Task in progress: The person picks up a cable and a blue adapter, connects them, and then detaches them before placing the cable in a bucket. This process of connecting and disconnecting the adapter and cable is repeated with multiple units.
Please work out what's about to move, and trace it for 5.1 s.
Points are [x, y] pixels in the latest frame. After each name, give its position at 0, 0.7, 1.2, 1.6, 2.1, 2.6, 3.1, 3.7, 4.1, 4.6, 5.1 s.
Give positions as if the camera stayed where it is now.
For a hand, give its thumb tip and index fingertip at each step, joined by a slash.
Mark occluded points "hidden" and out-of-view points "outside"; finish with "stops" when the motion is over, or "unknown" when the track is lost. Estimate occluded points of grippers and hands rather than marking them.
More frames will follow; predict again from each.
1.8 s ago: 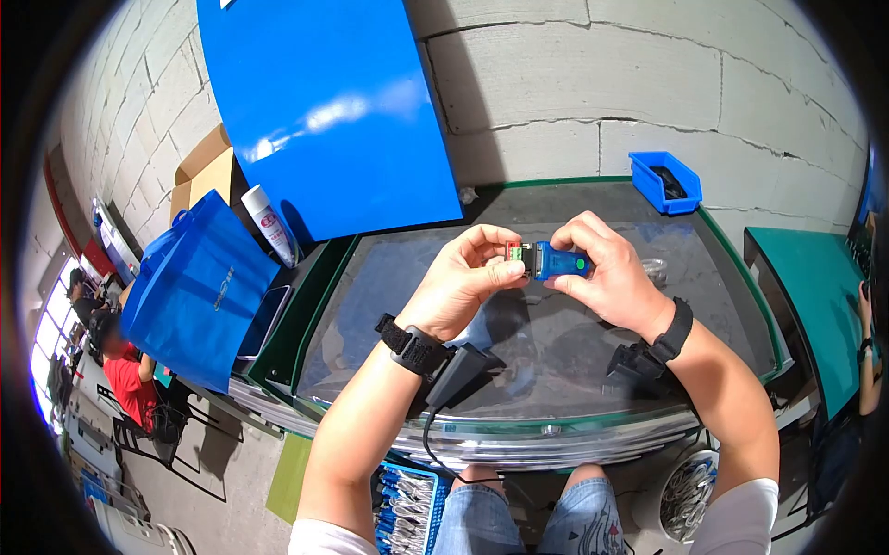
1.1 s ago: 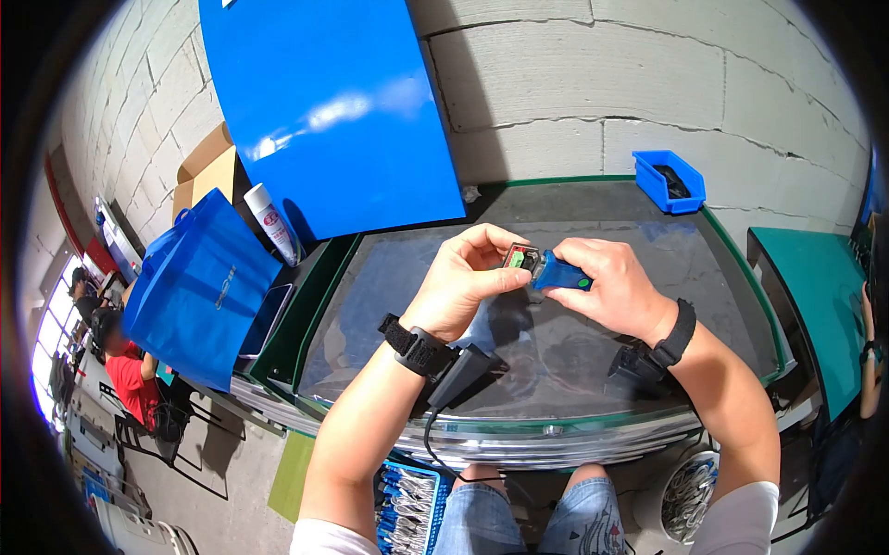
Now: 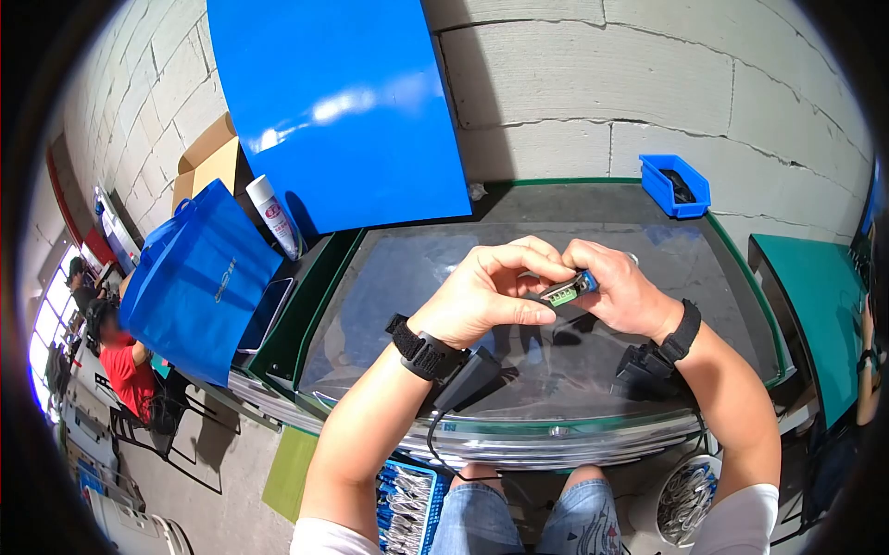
coiled silver USB cable with blue serial plug: [588, 282] [572, 272] [579, 266] [578, 277] [577, 280] [578, 276] [576, 276] [572, 281] [564, 261] [565, 264] [585, 274]
small red and green terminal adapter board: [563, 293] [541, 255] [530, 251] [540, 264] [545, 271] [541, 267] [541, 265] [543, 273] [512, 243] [497, 240] [454, 234]
left hand: [551, 331]/[565, 275] [546, 270]/[541, 251] [514, 238]/[530, 221] [524, 254]/[541, 233] [532, 268]/[540, 239] [540, 278]/[534, 242] [544, 274]/[536, 247] [550, 282]/[542, 258] [504, 237]/[507, 223] [525, 243]/[517, 206] [478, 214]/[491, 225]
right hand: [563, 300]/[570, 272] [565, 291]/[578, 267] [568, 286]/[575, 259] [573, 297]/[570, 266] [575, 298]/[568, 270] [566, 297]/[567, 266] [569, 294]/[573, 268] [568, 299]/[576, 272] [573, 301]/[572, 245] [569, 300]/[563, 243] [583, 273]/[571, 248]

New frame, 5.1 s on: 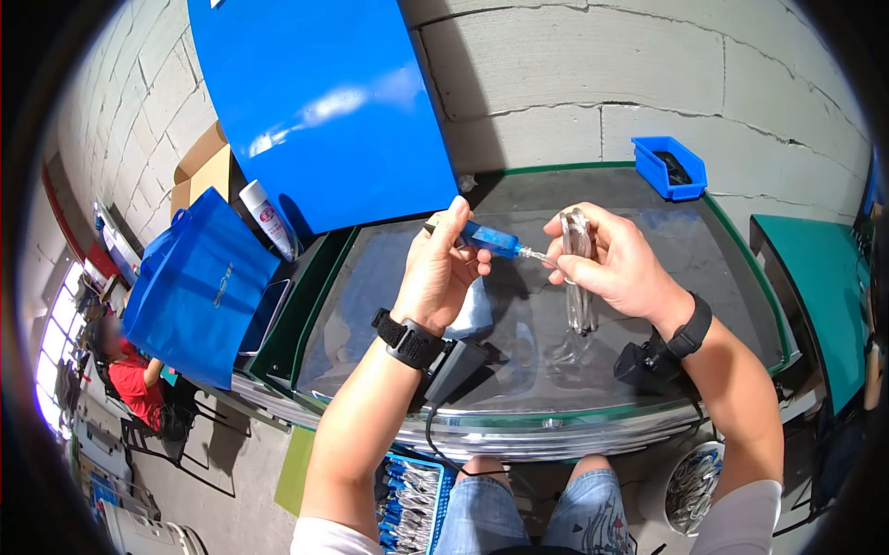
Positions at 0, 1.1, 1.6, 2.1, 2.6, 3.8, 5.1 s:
coiled silver USB cable with blue serial plug: [569, 261] [547, 264] [529, 261] [513, 254] [496, 247] [505, 261] [470, 240]
small red and green terminal adapter board: [435, 228] [428, 198] [468, 167] [514, 167] [477, 155] [494, 180] [420, 153]
left hand: [457, 206]/[473, 216] [491, 222]/[514, 222] [539, 276]/[541, 231] [522, 247]/[531, 230] [498, 233]/[512, 214] [522, 257]/[526, 238] [498, 232]/[484, 207]
right hand: [566, 260]/[554, 235] [553, 247]/[547, 227] [543, 267]/[542, 216] [561, 248]/[573, 238] [555, 261]/[561, 244] [565, 237]/[557, 243] [537, 282]/[543, 263]

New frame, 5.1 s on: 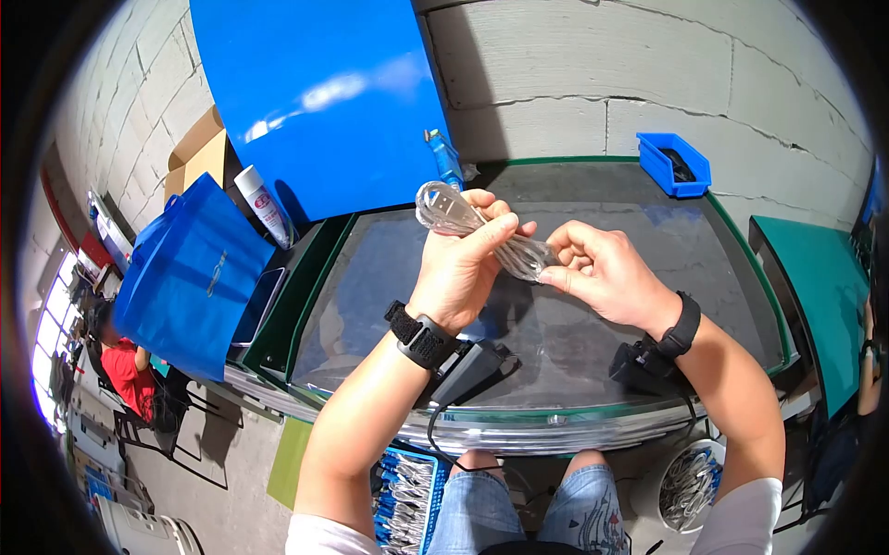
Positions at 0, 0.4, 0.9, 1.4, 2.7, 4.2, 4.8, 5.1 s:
coiled silver USB cable with blue serial plug: [479, 229] [472, 233] [483, 242] [488, 243] [489, 240] [757, 470] [702, 471] [688, 470]
small red and green terminal adapter board: [431, 136] [380, 199] hidden hidden hidden hidden hidden hidden
left hand: [511, 221]/[496, 195] [525, 235]/[517, 224] [511, 232]/[527, 232] [519, 231]/[527, 239] [530, 244]/[531, 242] [487, 221]/[502, 221] [353, 402]/[360, 390] [318, 452]/[323, 449]
right hand: [547, 274]/[553, 255] [560, 253]/[561, 226] [559, 276]/[557, 242] [556, 282]/[556, 251] [545, 306]/[551, 246] [748, 488]/[753, 480] [687, 493]/[695, 484] [679, 494]/[683, 488]

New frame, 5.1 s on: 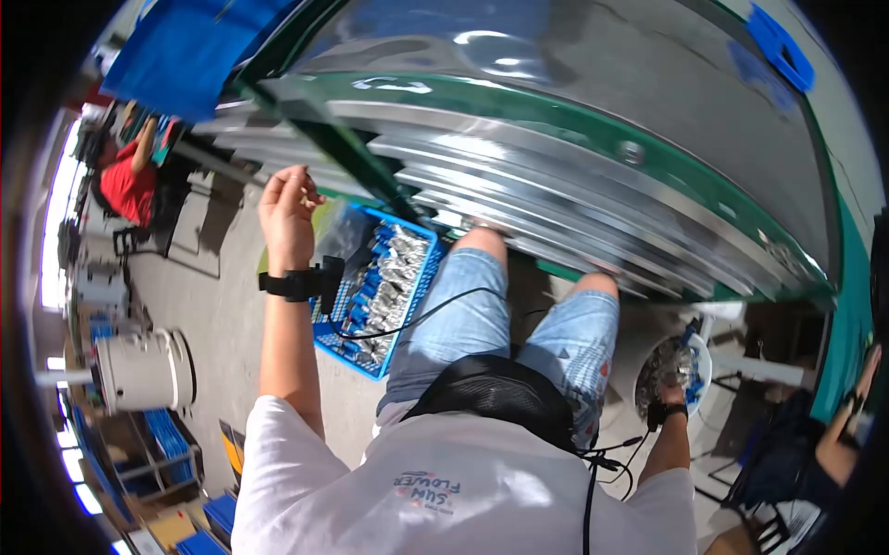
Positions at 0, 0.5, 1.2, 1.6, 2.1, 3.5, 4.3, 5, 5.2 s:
coiled silver USB cable with blue serial plug: hidden hidden [375, 349] [369, 339] [297, 271] outside outside hidden hidden
small red and green terminal adapter board: hidden hidden hidden hidden [268, 271] outside outside outside outside
left hand: [297, 173]/[303, 170] [341, 288]/[345, 291] [382, 357]/[384, 358] [381, 340]/[377, 347] [299, 265]/[303, 262] outside outside outside outside
right hand: [659, 381]/[664, 378] [679, 367]/[676, 370] [463, 269]/[465, 260] [437, 272]/[438, 263] [453, 261]/[448, 248] outside [707, 0]/outside unknown

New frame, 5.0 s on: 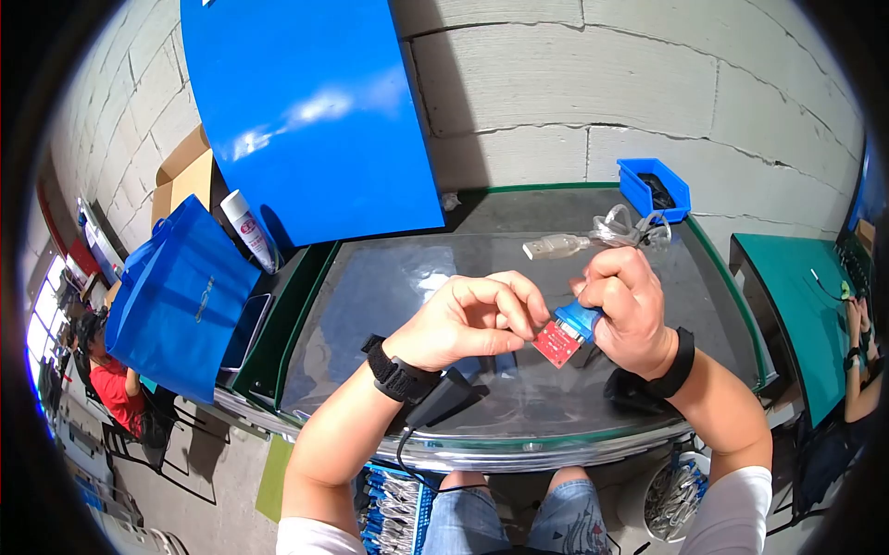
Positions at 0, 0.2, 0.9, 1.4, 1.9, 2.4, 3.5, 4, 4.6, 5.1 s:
coiled silver USB cable with blue serial plug: [604, 271] [609, 271] [590, 265] [590, 265] [553, 278] [557, 299] [568, 293] [571, 298] [560, 307] [559, 307]
small red and green terminal adapter board: [556, 343] [559, 345] [528, 322] [528, 321] [518, 283] [523, 295] [517, 300] [525, 307] stops
left hand: [525, 348]/[521, 338] [525, 360]/[537, 323] [524, 334]/[512, 292] [522, 334]/[506, 296] [507, 287]/[515, 257] [525, 317]/[527, 275] [509, 305]/[497, 278] [512, 313]/[510, 284] [522, 326]/[521, 292] [524, 324]/[522, 294]
right hand: [589, 301]/[588, 299] [587, 304]/[592, 304] [577, 295]/[575, 290] [577, 297]/[574, 292] [564, 302]/[549, 259] [554, 320]/[547, 287] [570, 314]/[551, 289] [574, 313]/[558, 297] [563, 329]/[545, 295] [564, 328]/[548, 291]

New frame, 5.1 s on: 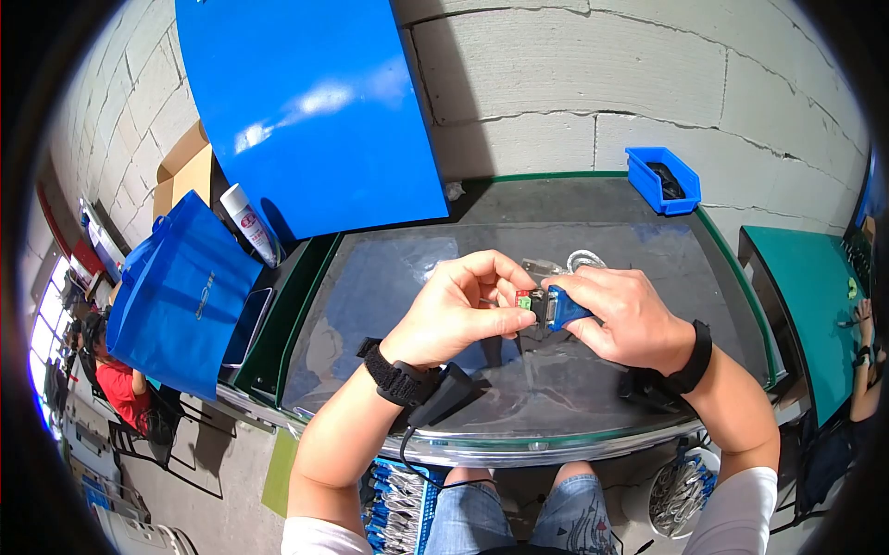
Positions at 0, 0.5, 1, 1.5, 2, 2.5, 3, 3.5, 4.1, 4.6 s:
coiled silver USB cable with blue serial plug: [567, 302] [568, 303] [576, 281] [564, 272] [541, 304] [539, 304] [533, 312] [536, 316] [533, 315] [518, 285]
small red and green terminal adapter board: [529, 305] [525, 297] [480, 254] [468, 236] [505, 198] [475, 208] [484, 213] [492, 216] [488, 212] [432, 222]
left hand: [531, 321]/[528, 289] [545, 321]/[545, 279] [497, 270]/[498, 232] [511, 264]/[510, 225] [535, 304]/[538, 264] [538, 310]/[532, 286] [540, 315]/[539, 285] [534, 311]/[542, 288] [533, 312]/[537, 283] [513, 280]/[507, 263]
right hand: [572, 325]/[556, 286] [564, 327]/[556, 287] [580, 294]/[576, 247] [564, 294]/[569, 228] [559, 293]/[555, 274] [567, 287]/[556, 256] [578, 280]/[576, 265] [586, 281]/[590, 266] [585, 257]/[581, 222] [582, 299]/[575, 275]

